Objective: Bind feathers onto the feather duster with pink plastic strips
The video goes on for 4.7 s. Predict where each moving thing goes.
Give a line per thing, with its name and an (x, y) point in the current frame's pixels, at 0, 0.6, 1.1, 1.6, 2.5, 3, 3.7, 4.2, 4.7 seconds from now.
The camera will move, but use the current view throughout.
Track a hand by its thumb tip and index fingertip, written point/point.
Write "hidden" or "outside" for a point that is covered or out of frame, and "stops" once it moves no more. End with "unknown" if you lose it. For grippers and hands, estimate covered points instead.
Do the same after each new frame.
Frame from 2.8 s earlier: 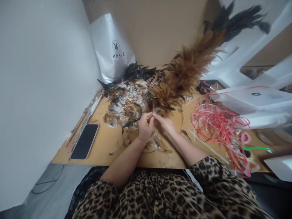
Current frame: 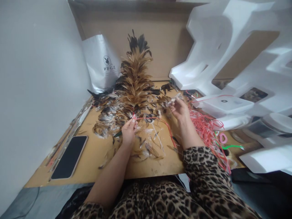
brown feather duster with black tip: (136, 76) (137, 75) (135, 76) (130, 80) (140, 77) (135, 80) (148, 76) (149, 77) (136, 78)
pink plastic strip: (160, 119) (159, 120) (157, 119) (160, 122) (163, 120) (161, 124) (163, 125) (163, 125) (165, 129)
small tuft of brown and white feathers: (172, 102) (163, 104) (172, 89) (137, 119) (139, 117) (136, 119) (138, 120) (138, 119) (133, 119)
right hand: (174, 99)/(174, 100) (165, 105)/(166, 106) (167, 92)/(169, 92) (135, 117)/(139, 123) (138, 118)/(143, 122) (133, 121)/(140, 124) (139, 118)/(142, 121) (137, 117)/(139, 120) (138, 119)/(140, 122)

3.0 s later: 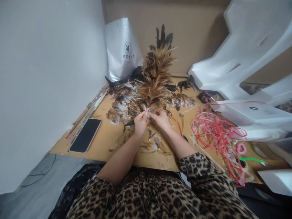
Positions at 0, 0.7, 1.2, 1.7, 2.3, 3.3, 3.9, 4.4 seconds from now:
brown feather duster with black tip: (156, 70) (172, 68) (173, 69) (158, 68) (187, 83) (190, 69) (178, 68) (181, 70)
pink plastic strip: (176, 120) (178, 122) (178, 122) (179, 126) (156, 117) (165, 120) (157, 124) (158, 123)
left hand: (149, 112)/(150, 111) (151, 112)/(152, 112) (153, 114)/(153, 112) (147, 111)/(148, 114) (154, 117)/(156, 115) (157, 116)/(155, 116) (155, 114)/(153, 115) (154, 114)/(151, 114)
right hand: (148, 113)/(153, 117) (153, 111)/(155, 114) (152, 109)/(152, 113) (152, 112)/(153, 116) (155, 114)/(158, 117) (167, 118)/(168, 120) (156, 117)/(157, 121) (157, 119)/(157, 122)

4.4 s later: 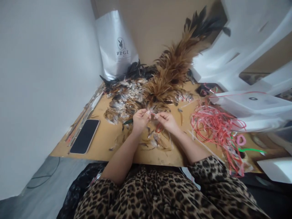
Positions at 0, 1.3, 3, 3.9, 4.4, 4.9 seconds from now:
brown feather duster with black tip: (176, 64) (203, 79) (183, 74) (201, 71) (210, 51) (189, 62)
pink plastic strip: (156, 120) (152, 113) (155, 115) (158, 121) (155, 122) (152, 122)
left hand: (151, 111)/(148, 111) (153, 116)/(153, 121) (154, 115)/(153, 110) (153, 114)/(152, 118) (156, 118)/(154, 119) (155, 116)/(152, 119)
right hand: (154, 116)/(154, 119) (149, 112)/(151, 117) (155, 116)/(155, 120) (155, 108)/(151, 110) unknown

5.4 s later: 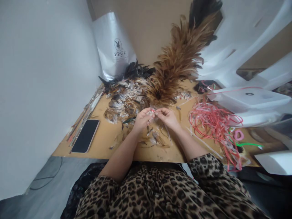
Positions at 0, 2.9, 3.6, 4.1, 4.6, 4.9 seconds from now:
brown feather duster with black tip: (180, 56) (189, 53) (184, 61) (166, 58) (171, 58) (173, 58)
pink plastic strip: (153, 113) (149, 111) (147, 110) (153, 112) (157, 112) (156, 113)
left hand: (154, 113)/(153, 111) (148, 109)/(146, 114) (146, 111)/(144, 106) (153, 118)/(156, 117) (154, 114)/(159, 117) (156, 115)/(160, 119)
right hand: (155, 113)/(155, 114) (151, 108)/(151, 108) (146, 108)/(148, 113) (155, 111)/(152, 113) (158, 112)/(159, 117) (157, 114)/(159, 119)

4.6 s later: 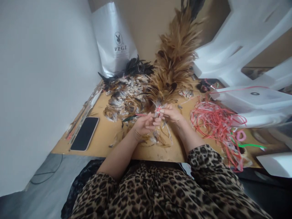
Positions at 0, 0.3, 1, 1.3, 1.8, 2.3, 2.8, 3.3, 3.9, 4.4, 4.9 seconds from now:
brown feather duster with black tip: (176, 54) (177, 54) (160, 45) (166, 42) (150, 42) (169, 43) (166, 41) (183, 38) (176, 45) (174, 51) (155, 55)
pink plastic strip: (158, 111) (158, 112) (153, 107) (152, 107) (154, 106) (153, 108) (155, 111) (154, 109) (155, 109) (155, 107) (152, 107)
left hand: (155, 113)/(161, 116) (157, 114)/(161, 118) (155, 110)/(155, 113) (154, 111)/(152, 112) (158, 115)/(156, 114) (155, 113)/(152, 114) (157, 116)/(157, 118) (156, 115)/(156, 114) (157, 114)/(154, 113) (156, 114)/(153, 113) (154, 114)/(154, 107)
right hand: (159, 111)/(160, 116) (158, 113)/(160, 118) (155, 108)/(154, 111) (152, 109)/(152, 112) (152, 109)/(154, 111) (152, 110)/(152, 112) (154, 112)/(154, 113) (153, 111)/(154, 112) (153, 111)/(153, 112) (153, 110)/(153, 112) (151, 109)/(153, 111)

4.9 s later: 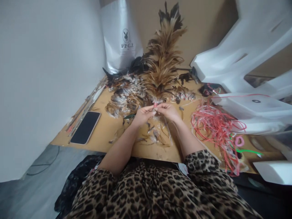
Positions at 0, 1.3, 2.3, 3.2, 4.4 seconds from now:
brown feather duster with black tip: (163, 55) (159, 50) (154, 45) (196, 41) (197, 44)
left hand: (157, 113)/(157, 107) (154, 113)/(153, 109) (154, 110)/(150, 106) (150, 107)/(151, 105) (154, 108)/(154, 107)
right hand: (154, 108)/(156, 110) (153, 110)/(153, 111) (155, 110)/(155, 112) (150, 112)/(147, 112) (155, 105)/(156, 106)

